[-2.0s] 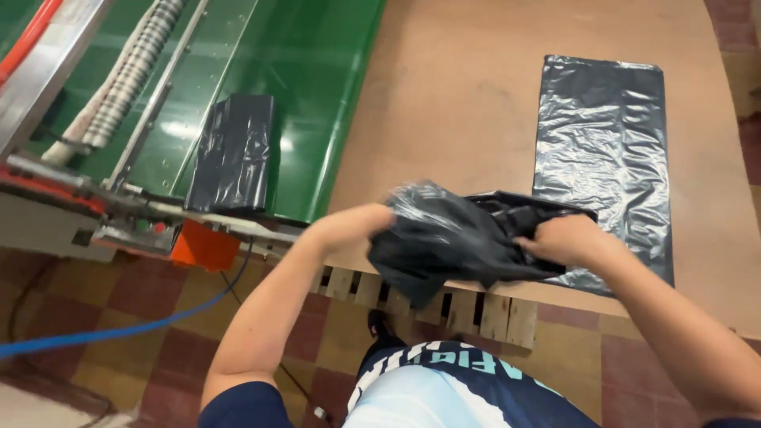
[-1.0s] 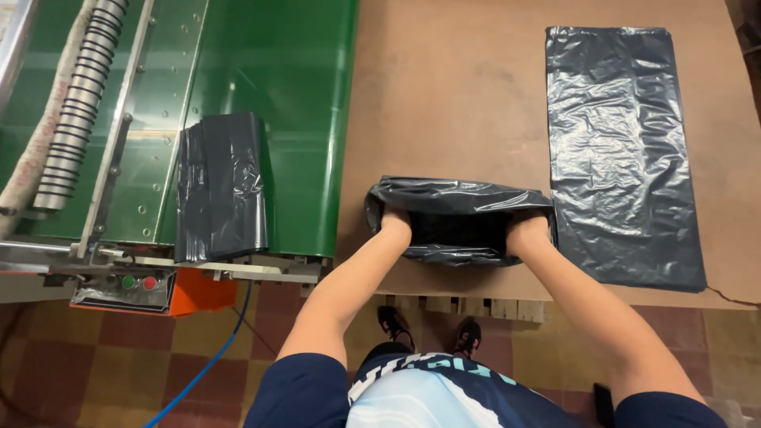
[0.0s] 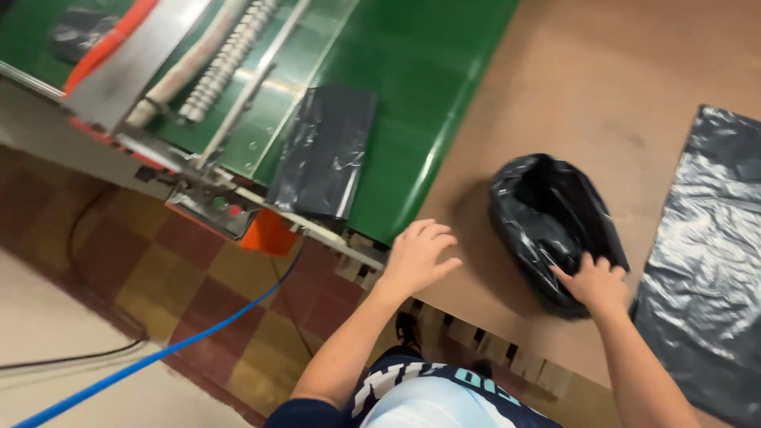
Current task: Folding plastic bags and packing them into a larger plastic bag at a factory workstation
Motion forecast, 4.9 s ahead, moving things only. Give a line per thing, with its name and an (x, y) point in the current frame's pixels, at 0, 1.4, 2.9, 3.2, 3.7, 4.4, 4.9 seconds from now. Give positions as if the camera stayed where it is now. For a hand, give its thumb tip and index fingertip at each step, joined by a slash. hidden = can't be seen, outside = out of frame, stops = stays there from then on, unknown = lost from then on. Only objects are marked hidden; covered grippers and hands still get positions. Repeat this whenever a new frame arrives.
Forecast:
folded bundle of black bags: (325, 152) (385, 179) (382, 179) (383, 186) (387, 194) (508, 245) (514, 301)
left hand: (457, 259)/(452, 241) (340, 206)/(337, 188) (317, 162)/(302, 164) (316, 165)/(305, 165) (344, 195)/(327, 151) (507, 272)/(512, 231) (511, 247)/(514, 223)
right hand: (552, 266)/(587, 257) (421, 187)/(428, 170) (439, 171)/(454, 175) (439, 184)/(455, 184) (434, 196)/(447, 196) (530, 276)/(605, 209) (523, 332)/(542, 297)

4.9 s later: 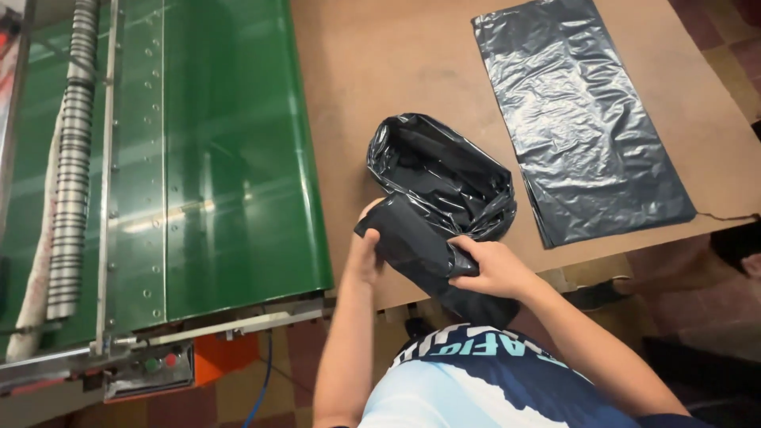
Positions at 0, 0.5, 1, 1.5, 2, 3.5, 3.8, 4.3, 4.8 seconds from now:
large black plastic packing bag: (441, 176) (441, 176) (441, 176) (441, 176) (420, 180) (394, 163) stops
folded bundle of black bags: (430, 262) (483, 313) (499, 324) (481, 236) (464, 195) (455, 230) (455, 232) (455, 241) (452, 243)
left hand: (381, 228)/(387, 203) (445, 308)/(438, 278) (475, 334)/(475, 304) (477, 250)/(459, 232) (483, 256)/(462, 231) (410, 219)/(418, 212) (419, 237)/(415, 239) (415, 242)/(398, 251) (464, 284)/(462, 245)
right hand: (449, 281)/(446, 243) (492, 306)/(468, 283) (496, 305)/(481, 301) (499, 204)/(493, 200) (431, 174)/(436, 179) (458, 197)/(452, 166) (445, 200)/(431, 184) (459, 230)/(446, 202) (467, 221)/(459, 207)

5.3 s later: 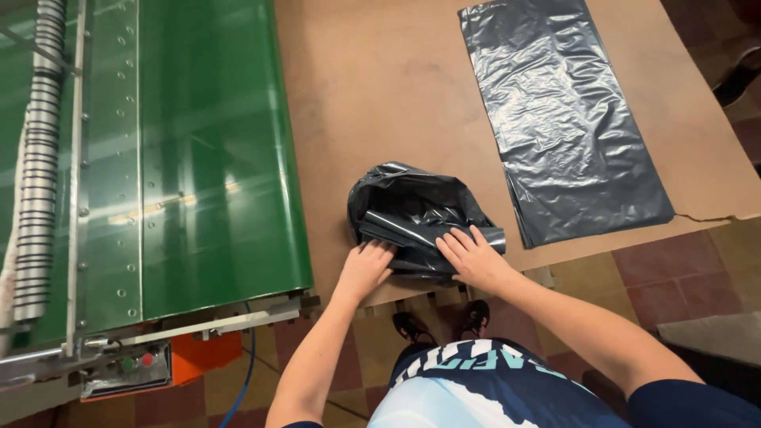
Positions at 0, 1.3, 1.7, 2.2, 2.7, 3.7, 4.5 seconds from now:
folded bundle of black bags: (428, 244) (458, 251) (477, 251) (439, 246) (478, 234) (423, 207) (417, 214)
left hand: (392, 272)/(394, 253) (441, 268)/(441, 228) (402, 214)/(397, 202) (369, 214)/(354, 202) (357, 211)/(343, 198) (451, 281)/(450, 268) (462, 278)/(464, 270)
right hand: (456, 278)/(436, 240) (461, 285)/(436, 216) (465, 244)/(466, 225) (421, 234)/(427, 225) (479, 222)/(473, 230) (414, 191)/(416, 192) (408, 199)/(422, 186)

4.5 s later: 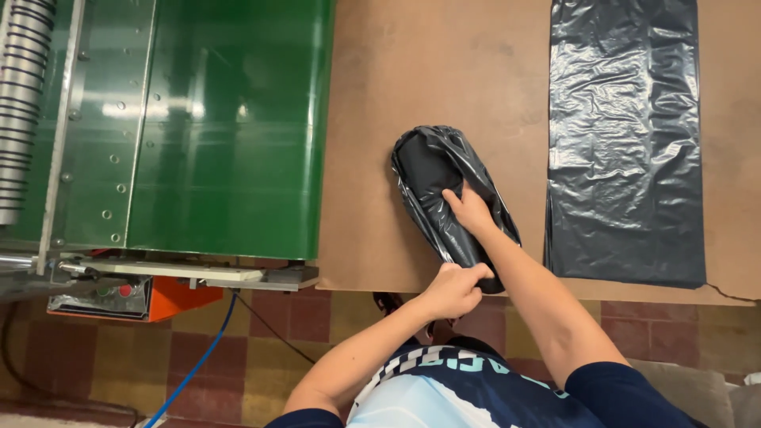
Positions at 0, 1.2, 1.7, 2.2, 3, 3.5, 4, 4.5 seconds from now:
large black plastic packing bag: (455, 207) (453, 215) (493, 205) (472, 177) (470, 190) (489, 179) stops
left hand: (481, 293)/(485, 285) (404, 151)/(400, 155) (542, 143)/(540, 129) (464, 105)/(444, 73) (451, 263)/(456, 250) (495, 354)/(497, 344) outside outside
right hand: (443, 190)/(460, 179) (429, 176)/(459, 166) (432, 157)/(447, 142) (440, 168)/(448, 151) (487, 269)/(491, 257) (501, 215)/(505, 208) outside outside

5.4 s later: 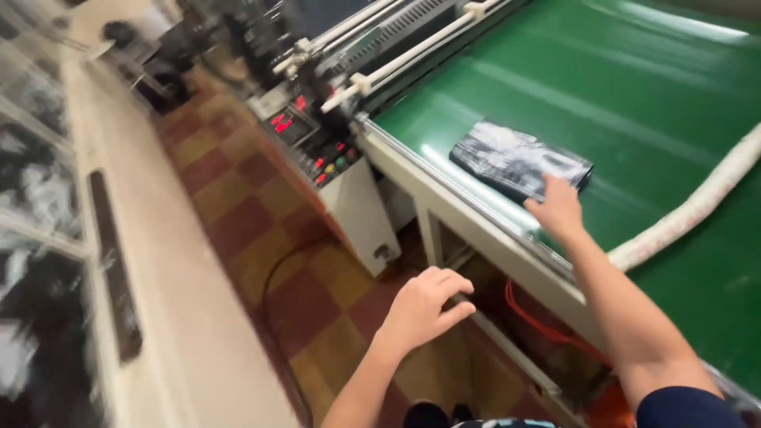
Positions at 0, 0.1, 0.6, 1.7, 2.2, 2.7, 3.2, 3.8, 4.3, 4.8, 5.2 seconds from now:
folded bundle of black bags: (520, 164) (520, 164) (522, 154) (536, 143) (535, 130) outside outside hidden hidden hidden outside
left hand: (474, 303)/(471, 293) (481, 246)/(480, 234) (472, 173)/(498, 145) (499, 134)/(517, 110) (505, 160)/(542, 126) outside outside unknown
right hand: (526, 203)/(541, 177) (517, 200)/(535, 170) (524, 192)/(529, 167) (550, 165)/(582, 155) (539, 151)/(579, 137) outside outside unknown

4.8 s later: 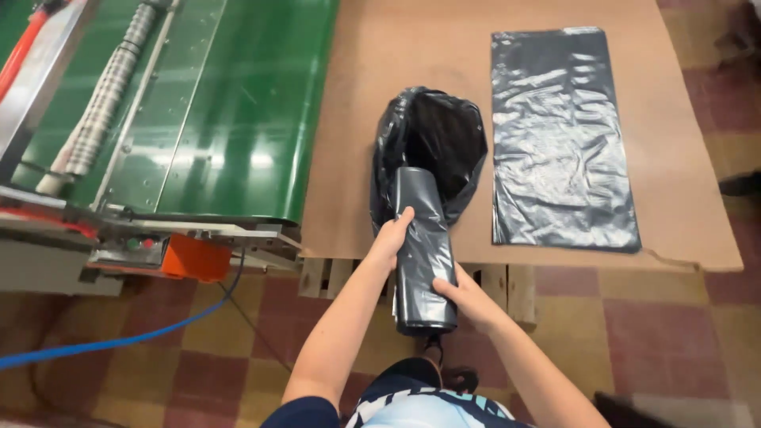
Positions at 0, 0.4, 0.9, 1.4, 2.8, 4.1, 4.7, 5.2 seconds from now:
large black plastic packing bag: (430, 152) (430, 152) (430, 145) (439, 161) (436, 162) (417, 184) (422, 177) (424, 182)
folded bundle of black bags: (423, 252) (412, 218) (424, 210) (438, 197) hidden hidden hidden hidden
left hand: (417, 208)/(413, 224) (413, 171)/(406, 192) (423, 163)/(421, 186) (427, 145)/(421, 162) (438, 220)/(433, 181) (397, 136)/(391, 139) (383, 114)/(387, 116) (391, 135)/(389, 133)
right hand: (425, 280)/(436, 255) (437, 170)/(439, 165) (444, 130)/(451, 134) (459, 183)/(458, 167) (450, 230)/(455, 230) (444, 138)/(447, 135) (433, 134)/(443, 126) (428, 142)/(448, 134)

